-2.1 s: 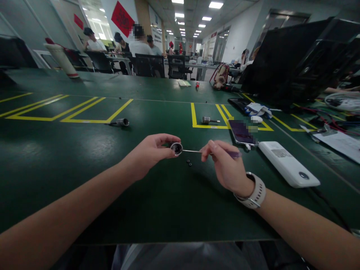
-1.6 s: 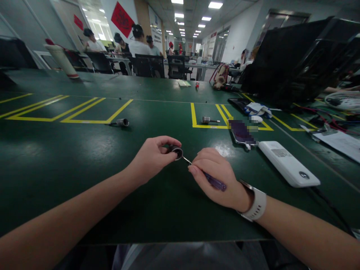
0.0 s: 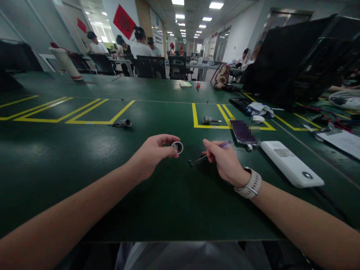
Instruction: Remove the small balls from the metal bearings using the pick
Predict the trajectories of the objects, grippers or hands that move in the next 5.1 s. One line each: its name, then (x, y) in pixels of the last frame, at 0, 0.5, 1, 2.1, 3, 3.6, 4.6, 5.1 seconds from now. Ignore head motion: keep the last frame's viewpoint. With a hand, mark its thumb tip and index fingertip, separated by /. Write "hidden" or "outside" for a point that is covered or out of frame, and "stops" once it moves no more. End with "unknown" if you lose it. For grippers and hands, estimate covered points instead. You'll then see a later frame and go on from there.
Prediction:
metal bearing socket with shaft: (177, 148) (178, 147) (176, 147) (180, 157) (178, 143) (180, 147) (182, 156) (180, 151)
purple-handled pick: (211, 152) (212, 153) (212, 153) (209, 180) (210, 152) (207, 158) (208, 167) (211, 159)
left hand: (180, 152)/(180, 141) (181, 150)/(180, 141) (180, 149)/(179, 141) (186, 157)/(188, 151) (181, 146)/(181, 138) (182, 148)/(183, 141) (185, 155)/(188, 150) (185, 159)/(187, 146)
right hand: (202, 140)/(208, 155) (200, 142)/(205, 158) (201, 141)/(205, 156) (190, 172)/(196, 181) (198, 146)/(200, 157) (194, 152)/(196, 163) (193, 163)/(190, 165) (195, 154)/(194, 161)

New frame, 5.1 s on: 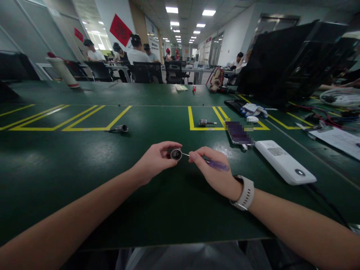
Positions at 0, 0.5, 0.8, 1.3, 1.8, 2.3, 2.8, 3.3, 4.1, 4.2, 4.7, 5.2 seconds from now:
metal bearing socket with shaft: (175, 154) (167, 148) (165, 147) (168, 153) (169, 155) (171, 157) (173, 162) stops
purple-handled pick: (205, 160) (199, 157) (196, 155) (195, 162) (192, 168) (194, 170) (196, 164) (196, 164) (196, 166) (197, 165) (196, 159) (196, 160)
left hand: (181, 162)/(183, 149) (176, 155)/(169, 148) (175, 153)/(167, 147) (177, 155)/(172, 155) (180, 158)/(173, 158) (181, 161)/(175, 159) (179, 162)/(175, 163) (175, 160)/(174, 162) stops
right hand: (190, 156)/(189, 163) (189, 159)/(190, 158) (193, 155)/(186, 154) (188, 163)/(181, 165) (185, 171)/(179, 170) (188, 170)/(182, 175) (190, 164)/(184, 171) (190, 163)/(184, 169) (189, 163)/(185, 172) (190, 163)/(185, 172) (195, 154)/(189, 161) (195, 154)/(189, 162)

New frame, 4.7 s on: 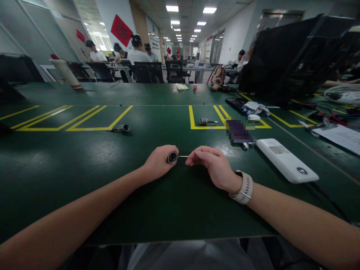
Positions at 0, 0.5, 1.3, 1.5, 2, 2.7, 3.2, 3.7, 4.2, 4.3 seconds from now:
metal bearing socket with shaft: (172, 157) (174, 160) (178, 153) (176, 150) stops
purple-handled pick: (196, 157) (197, 158) (201, 152) stops
left hand: (174, 159)/(175, 160) (174, 160)/(176, 162) (178, 152)/(180, 154) stops
right hand: (195, 152)/(189, 160) (195, 153)/(189, 160) (196, 147)/(190, 152) (197, 146)/(191, 149) (196, 148)/(189, 153) (195, 149)/(188, 155) (193, 152)/(185, 156) (194, 152)/(187, 157) (197, 146)/(190, 150) (196, 147)/(190, 151)

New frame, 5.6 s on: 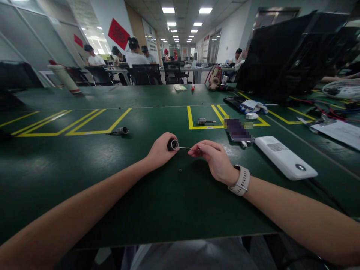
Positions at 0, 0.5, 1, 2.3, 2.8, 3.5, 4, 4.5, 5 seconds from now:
metal bearing socket with shaft: (173, 145) (174, 150) (175, 154) (175, 154) (175, 153) (172, 150) (173, 151) (175, 152) (173, 150)
purple-handled pick: (197, 149) (195, 155) (196, 155) (198, 154) (196, 156) (196, 152) (196, 151) (195, 156) (196, 150)
left hand: (177, 148)/(176, 143) (180, 151)/(177, 151) (176, 152)/(178, 156) (176, 152)/(178, 155) (176, 151)/(176, 154) stops
right hand: (198, 145)/(192, 150) (189, 154)/(183, 159) (194, 147)/(189, 154) (193, 148)/(187, 154) (188, 155)/(183, 160) (191, 149)/(185, 154) (194, 145)/(188, 149) (187, 157)/(181, 160) (194, 144)/(188, 147)

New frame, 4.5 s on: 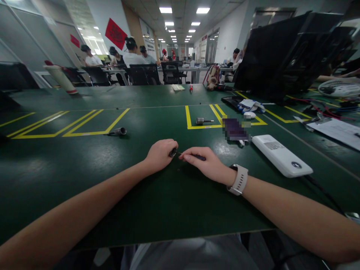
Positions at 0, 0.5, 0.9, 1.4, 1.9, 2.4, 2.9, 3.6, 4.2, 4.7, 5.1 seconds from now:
right hand: (185, 157)/(179, 159) (191, 144)/(186, 147) (192, 144)/(187, 149) (191, 145)/(185, 148) (188, 149)/(183, 155) (190, 148)/(185, 154) (186, 155)/(182, 162) (188, 150)/(184, 157) (187, 151)/(183, 158) (192, 145)/(188, 151) (188, 150)/(184, 156)

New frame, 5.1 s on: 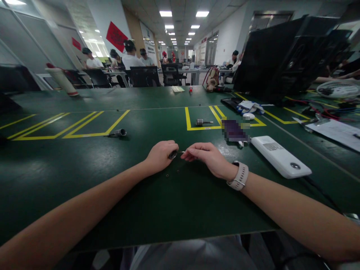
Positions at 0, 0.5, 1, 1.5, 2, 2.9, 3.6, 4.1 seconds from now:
metal bearing socket with shaft: (173, 154) (171, 152) (172, 152) (169, 146) (169, 151) (165, 154) stops
purple-handled pick: (195, 153) (193, 152) (193, 152) (194, 147) (182, 163) (148, 166) stops
left hand: (174, 153)/(174, 156) (173, 151)/(173, 154) (173, 152)/(174, 155) (174, 150)/(172, 148) (176, 155)/(174, 152) (165, 136)/(168, 139) (161, 133)/(165, 137) (157, 127)/(159, 131)
right hand: (188, 151)/(184, 157) (187, 151)/(182, 156) (190, 146)/(185, 151) (197, 141)/(193, 146) (173, 166)/(166, 165) (152, 180)/(148, 176) (153, 177)/(150, 175) (152, 176)/(150, 176)

